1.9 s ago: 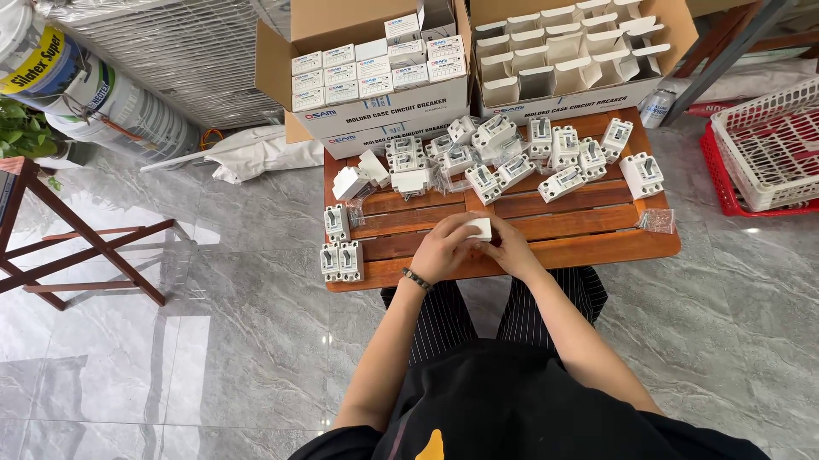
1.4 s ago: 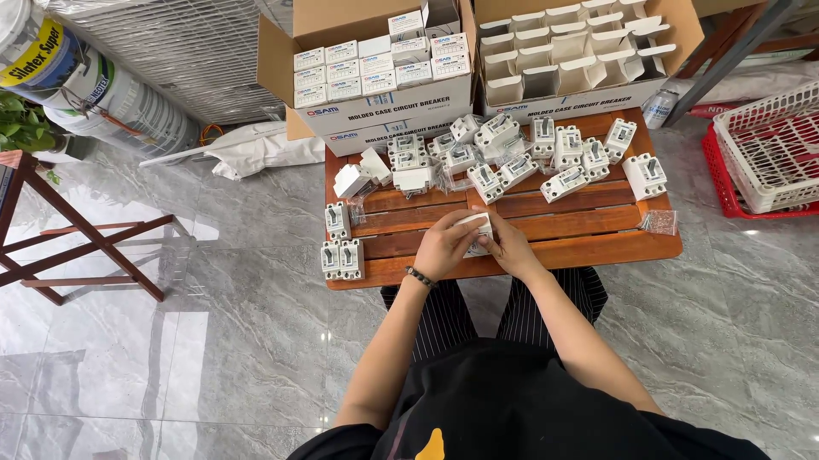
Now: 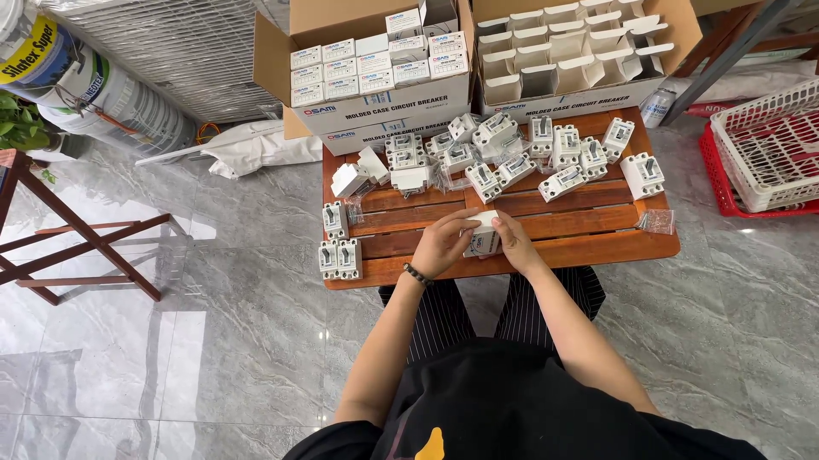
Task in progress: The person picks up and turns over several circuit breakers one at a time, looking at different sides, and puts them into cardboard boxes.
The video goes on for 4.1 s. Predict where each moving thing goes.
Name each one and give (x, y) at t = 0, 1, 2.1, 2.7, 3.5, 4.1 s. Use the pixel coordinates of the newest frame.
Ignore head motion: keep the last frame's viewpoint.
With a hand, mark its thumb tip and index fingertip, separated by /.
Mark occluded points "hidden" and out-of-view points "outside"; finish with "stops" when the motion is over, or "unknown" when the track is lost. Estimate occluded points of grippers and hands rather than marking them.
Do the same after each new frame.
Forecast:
small white printed breaker box, closed: (482, 234) (490, 231) (512, 248) (502, 294) (471, 295) (421, 8)
left hand: (470, 230)/(480, 224) (485, 265)/(477, 205) (502, 283)/(494, 271) (501, 338)/(492, 293) (467, 304)/(475, 264) (432, 11)/outside
right hand: (491, 219)/(477, 213) (511, 203)/(489, 218) (498, 216)/(470, 247) (506, 240)/(475, 281) (472, 292)/(454, 278) (475, 247)/(465, 246)

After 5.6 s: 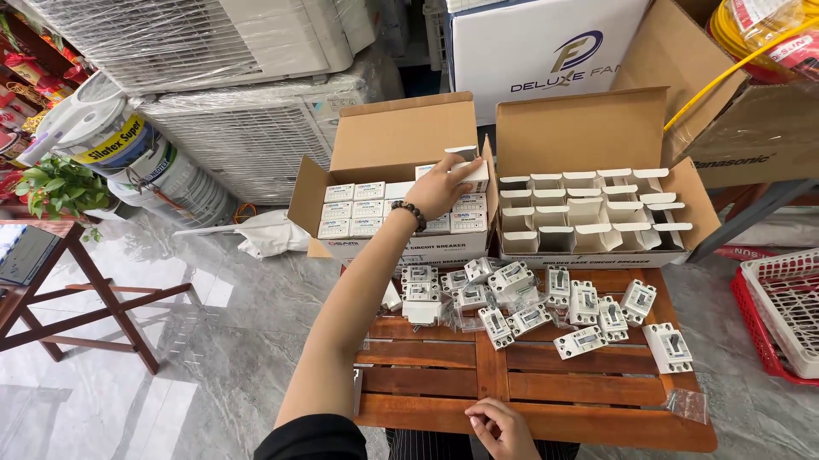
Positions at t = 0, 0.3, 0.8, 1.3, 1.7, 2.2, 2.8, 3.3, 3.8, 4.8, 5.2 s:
small white breaker box, open-ended: (462, 155) (462, 155) (468, 162) (466, 159) (465, 160) (469, 136) (434, 329) (439, 365) (442, 376) stops
white circuit breaker with grey switch: (495, 327) (495, 327) (495, 327) (495, 327) (495, 327) (495, 327) (495, 327) (495, 327) (495, 327) (528, 330) (517, 385)
left hand: (470, 184)/(479, 162) (479, 199)/(478, 175) (461, 154)/(459, 159) (442, 161)/(462, 156) (450, 154)/(462, 153) (453, 111)/(466, 112) (433, 328)/(433, 314) (444, 385)/(450, 382) (442, 385)/(455, 385) (412, 439)/(420, 428) (435, 446)/(446, 427)
right hand: (471, 417)/(464, 414) (471, 417)/(464, 414) (473, 417)/(466, 415) (476, 418)/(468, 415) (433, 268)/(449, 233) (416, 232)/(456, 194) (466, 391)/(469, 362) (448, 419)/(464, 373) (461, 411)/(476, 370) (520, 351)/(546, 331) (514, 423)/(526, 379)

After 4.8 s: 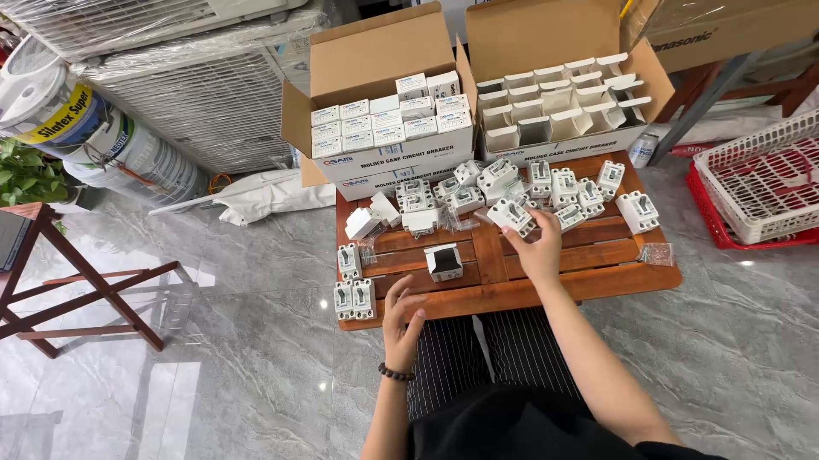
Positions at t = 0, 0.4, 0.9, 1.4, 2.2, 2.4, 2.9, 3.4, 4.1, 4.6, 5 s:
white circuit breaker with grey switch: (511, 217) (507, 253) (502, 311) (500, 304) (504, 297) (509, 287) (502, 296) (508, 290) (510, 286) (509, 288) (506, 281)
left hand: (422, 308)/(428, 300) (444, 300)/(450, 285) (476, 333)/(484, 272) (496, 332)/(480, 295) (490, 291)/(493, 285) (498, 308)/(488, 263) (486, 307)/(481, 263) (486, 310)/(471, 261) (494, 309)/(475, 269) (488, 311)/(482, 271) (497, 304)/(476, 262)
right hand: (506, 230)/(526, 210) (507, 275)/(513, 237) (505, 328)/(516, 291) (520, 319)/(521, 277) (514, 285)/(514, 281) (536, 279)/(523, 266) (514, 322)/(523, 278) (527, 308)/(537, 274) (538, 288)/(530, 266) (532, 302)/(538, 286) (536, 291)/(532, 272)

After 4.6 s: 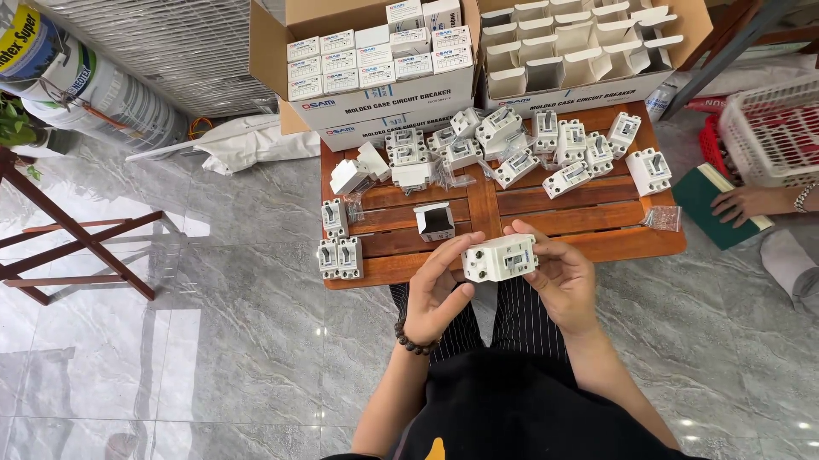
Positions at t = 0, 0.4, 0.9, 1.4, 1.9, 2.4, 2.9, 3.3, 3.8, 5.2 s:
white circuit breaker with grey switch: (499, 258) (497, 250) (498, 250) (498, 256) (512, 255) (501, 257) (508, 269) (509, 245) (498, 261) (521, 260)
left hand: (475, 283)/(471, 239) (485, 274)/(465, 229) (480, 271)/(465, 224) (486, 277)/(465, 230) (498, 274)/(484, 241) (487, 273)/(479, 234) (489, 283)/(484, 244) (503, 275)/(478, 246) (510, 277)/(476, 277) (504, 279)/(492, 249)
right hand: (523, 272)/(531, 255) (529, 260)/(526, 240) (521, 273)/(531, 257) (522, 281)/(531, 257) (495, 265)/(529, 225) (522, 260)/(508, 239) (502, 275)/(512, 258) (512, 266)/(534, 218) (526, 270)/(517, 218) (560, 250)/(530, 229)

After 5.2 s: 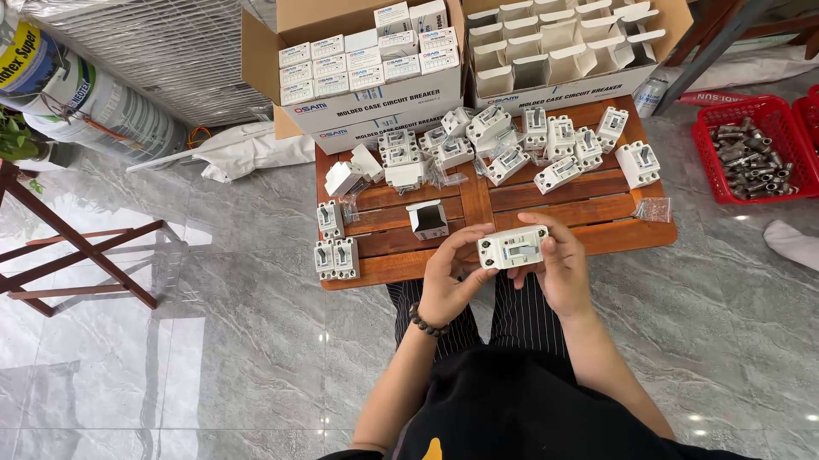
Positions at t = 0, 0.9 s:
left hand: (497, 267)/(484, 238) (472, 241)/(494, 227)
right hand: (551, 237)/(522, 218) (526, 241)/(521, 224)

